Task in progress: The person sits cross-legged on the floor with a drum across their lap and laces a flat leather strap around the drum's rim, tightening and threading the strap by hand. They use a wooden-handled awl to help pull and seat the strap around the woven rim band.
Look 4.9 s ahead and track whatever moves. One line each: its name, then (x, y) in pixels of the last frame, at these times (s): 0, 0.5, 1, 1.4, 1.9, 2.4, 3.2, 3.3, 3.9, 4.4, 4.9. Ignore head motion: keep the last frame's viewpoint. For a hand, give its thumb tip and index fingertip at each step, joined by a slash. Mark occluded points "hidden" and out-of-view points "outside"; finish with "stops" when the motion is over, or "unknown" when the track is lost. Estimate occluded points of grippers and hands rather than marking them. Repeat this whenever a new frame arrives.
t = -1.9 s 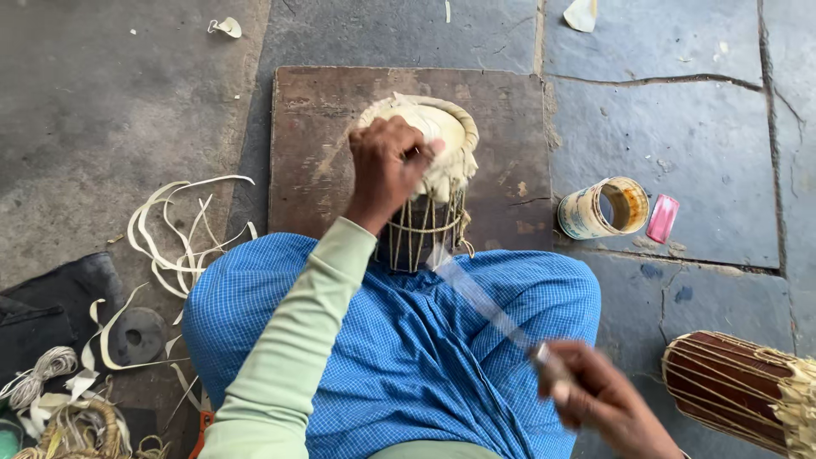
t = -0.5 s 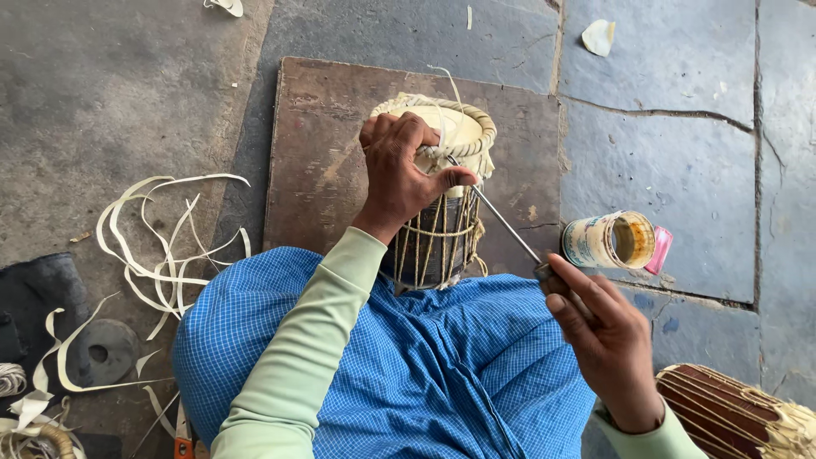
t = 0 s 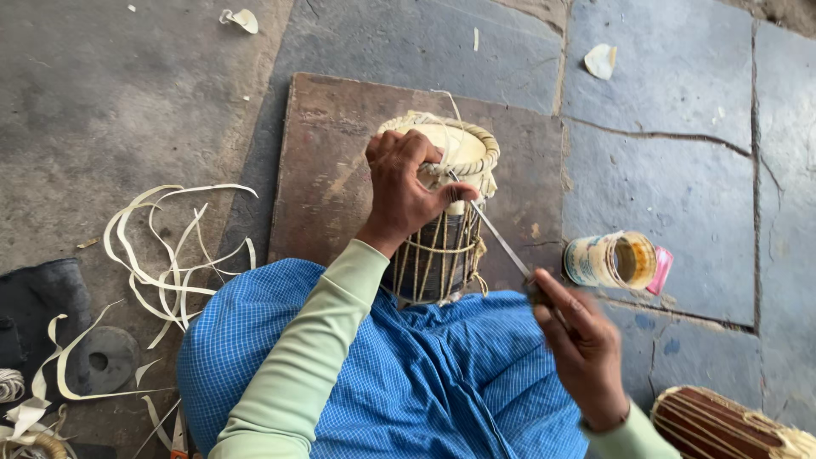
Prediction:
small drum with woven rim: (437, 207) (440, 207) (450, 218) (454, 221) (457, 220) (467, 264) (500, 320) (488, 313) (479, 307) stops
wooden-handled awl: (527, 277) (549, 292) (515, 330) (566, 338) (506, 343) (481, 375) outside stops
flat cream leather strap: (454, 110) (454, 110) (454, 110) (454, 110) (454, 110) (454, 110) (506, 360) (493, 337) (492, 353) (441, 342) (441, 353)
left hand: (481, 197)/(436, 165) (491, 215)/(445, 178) (502, 242)/(457, 204) (500, 252)/(457, 215) (504, 252)/(462, 216) (493, 308)/(470, 290) (515, 368)/(530, 360) (485, 322)/(498, 316) (516, 393)/(502, 369) (529, 424)/(523, 406) (521, 424)/(515, 413)
right hand: (547, 308)/(550, 268) (562, 329)/(554, 282) (517, 347)/(519, 310) (556, 371)/(565, 329) (521, 365)/(488, 337) (448, 389)/(465, 358) (530, 386)/(508, 377) (538, 409)/(515, 400) (537, 401)/(538, 397) (522, 414)/(544, 362) (516, 416)/(538, 367)

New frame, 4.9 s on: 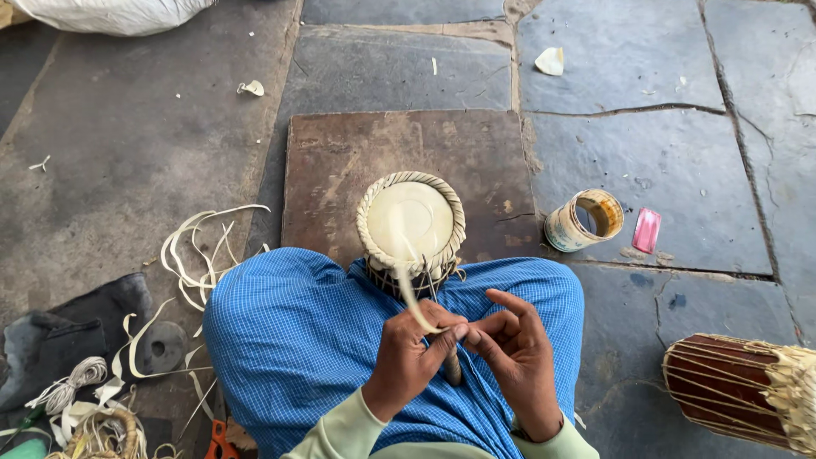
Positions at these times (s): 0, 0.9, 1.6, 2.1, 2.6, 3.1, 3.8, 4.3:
small drum with woven rim: (411, 233) (411, 229) (411, 228) (412, 228) (413, 209) (434, 204) (414, 228) (413, 228)
wooden-handled awl: (451, 361) (444, 333) (445, 334) (449, 333) (448, 311) (490, 405) (486, 431) (486, 431)
flat cream leather strap: (409, 296) (351, 238) (367, 233) (389, 228) (400, 167) (446, 134) (463, 314) (452, 292)
left hand: (465, 328)/(462, 323) (412, 267)/(406, 267) (417, 260)/(410, 260) (434, 262)/(426, 258) (439, 215)/(426, 215) (457, 214)/(452, 211) (431, 275)/(429, 266) (424, 282)/(414, 265)
right hand: (473, 335)/(490, 295) (459, 343)/(456, 334) (460, 346)/(456, 338) (459, 342)/(458, 322) (443, 308)/(437, 310) (497, 434)/(491, 418) (494, 363)/(508, 371) (465, 311)/(468, 284)

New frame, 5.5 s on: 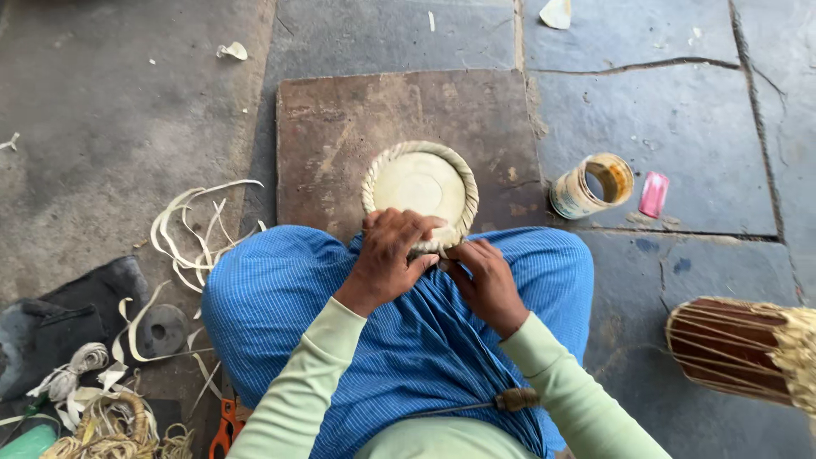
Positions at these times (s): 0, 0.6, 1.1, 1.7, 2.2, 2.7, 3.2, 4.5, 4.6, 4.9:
wooden-handled awl: (495, 403) (504, 400) (569, 310) (582, 299) (573, 276) (580, 274) (576, 270) (556, 261) stops
flat cream leather strap: (445, 256) (501, 300) stops
left hand: (437, 261)/(443, 226) (445, 233)/(439, 234) (439, 241)/(435, 239) (445, 242)/(443, 238) (443, 243)/(443, 238) (444, 242)/(443, 234) (446, 243)/(446, 234) (442, 250)/(444, 240) stops
right hand: (444, 268)/(449, 252) (522, 413)/(506, 383) (600, 352)/(584, 302) (619, 336)/(600, 292) (619, 305)/(588, 265) (624, 300)/(593, 264) (619, 298)/(584, 263) (599, 290)/(571, 255) (599, 295)/(574, 256) (596, 297)/(566, 264)

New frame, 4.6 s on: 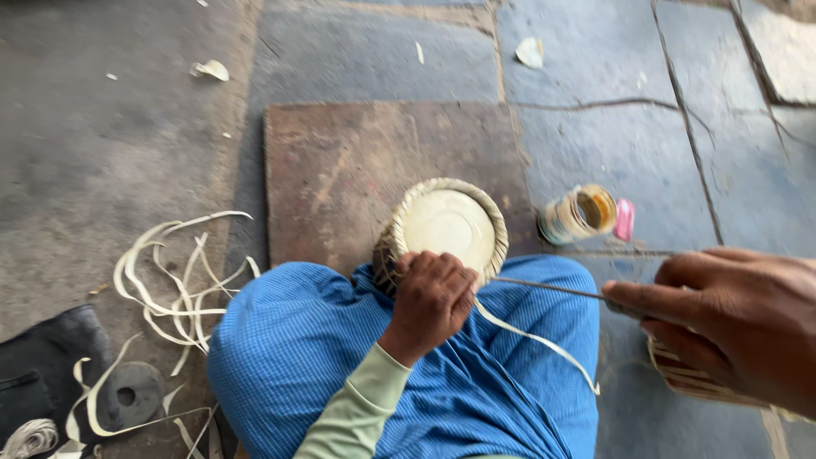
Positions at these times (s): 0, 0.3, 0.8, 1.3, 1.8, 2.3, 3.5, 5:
small drum with woven rim: (444, 237) (444, 237) (443, 237) (443, 235) (444, 235) (443, 239) (431, 210) (448, 237)
wooden-handled awl: (606, 300) (606, 301) (602, 302) (582, 290) (601, 318) (608, 312) (470, 314) (479, 339)
flat cream leather strap: (542, 340) (542, 340) (542, 340) (542, 340) (542, 340) (542, 340) (542, 340) (486, 272)
left hand: (475, 287)/(475, 277) (475, 285)/(475, 275) (477, 284)/(474, 276) (479, 290)/(477, 277) (477, 296)/(478, 280) (473, 300)/(473, 281) (451, 227)/(452, 213) (475, 281)/(476, 262)
right hand: (646, 329)/(608, 290) (647, 331)/(602, 298) (646, 333)/(604, 297) (660, 324)/(591, 285) (660, 363)/(600, 315) (656, 358)/(598, 313) (448, 336)/(454, 339) (472, 276)/(484, 251)

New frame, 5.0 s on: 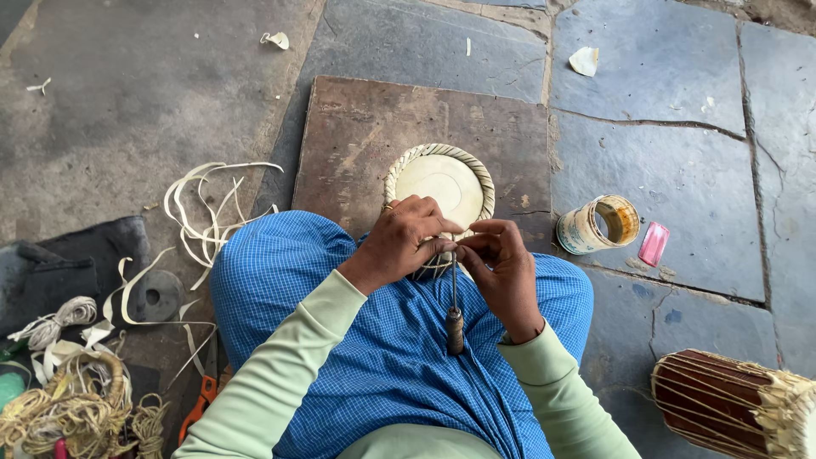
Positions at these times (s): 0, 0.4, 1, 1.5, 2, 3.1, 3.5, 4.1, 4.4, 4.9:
small drum with woven rim: (439, 204) (436, 201) (435, 202) (436, 204) (436, 202) (475, 209) (442, 209) (435, 208) stops
wooden-handled awl: (454, 309) (454, 309) (454, 309) (454, 309) (454, 309) (513, 346) (480, 421) (481, 409) stops
flat cream leather strap: (460, 236) (461, 260) (458, 269) (457, 268) (454, 259) (549, 319) (549, 319) (506, 306) (444, 266) (452, 286)
left hand: (456, 251)/(460, 233) (454, 249)/(450, 239) (449, 230)/(440, 229) (452, 232)/(442, 231) (455, 246)/(439, 227) (495, 247)/(495, 244) (447, 255)/(446, 249) (438, 266)/(442, 247) (430, 268)/(443, 247) (440, 275)/(449, 241)
right hand: (458, 249)/(475, 228) (469, 246)/(485, 225) (478, 248)/(481, 239) (473, 242)/(472, 233) (474, 238)/(477, 237) (502, 372)/(502, 367) (471, 398)/(472, 377) (449, 288)/(469, 295) (443, 295)/(448, 293) (445, 328)/(457, 321)

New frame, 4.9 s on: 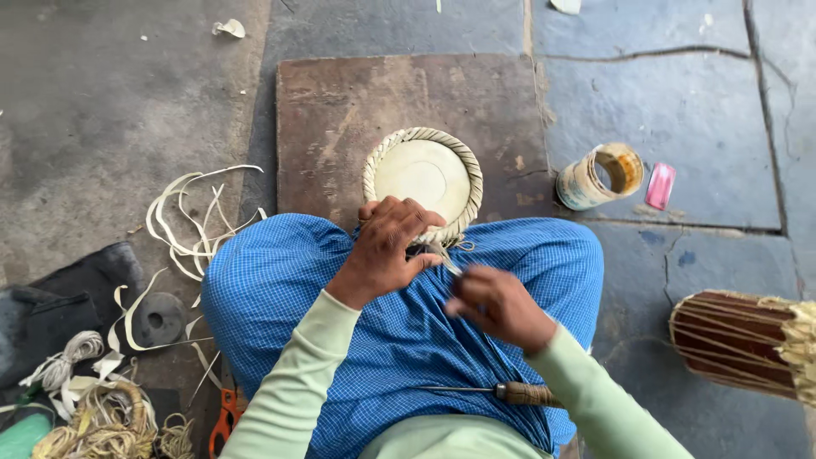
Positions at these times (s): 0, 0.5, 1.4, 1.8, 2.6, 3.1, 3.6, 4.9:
wooden-handled awl: (497, 390) (524, 353) (448, 211) (592, 130) (680, 165) (625, 138) (525, 146) (413, 161)
flat cream leather strap: (454, 268) (509, 285) stops
left hand: (438, 259)/(442, 225) (446, 249)/(427, 204) (449, 232)/(426, 185) (445, 250)/(428, 193) (429, 200)/(427, 188) (429, 212)/(432, 187) (433, 219)/(437, 194) (395, 224)/(395, 217)
right hand: (452, 312)/(463, 303) (520, 351)/(512, 349) (428, 199)/(439, 221) (592, 180)/(599, 152) (695, 163)/(728, 145) (640, 128)/(647, 115) (576, 103)/(570, 107) (454, 139)/(444, 126)

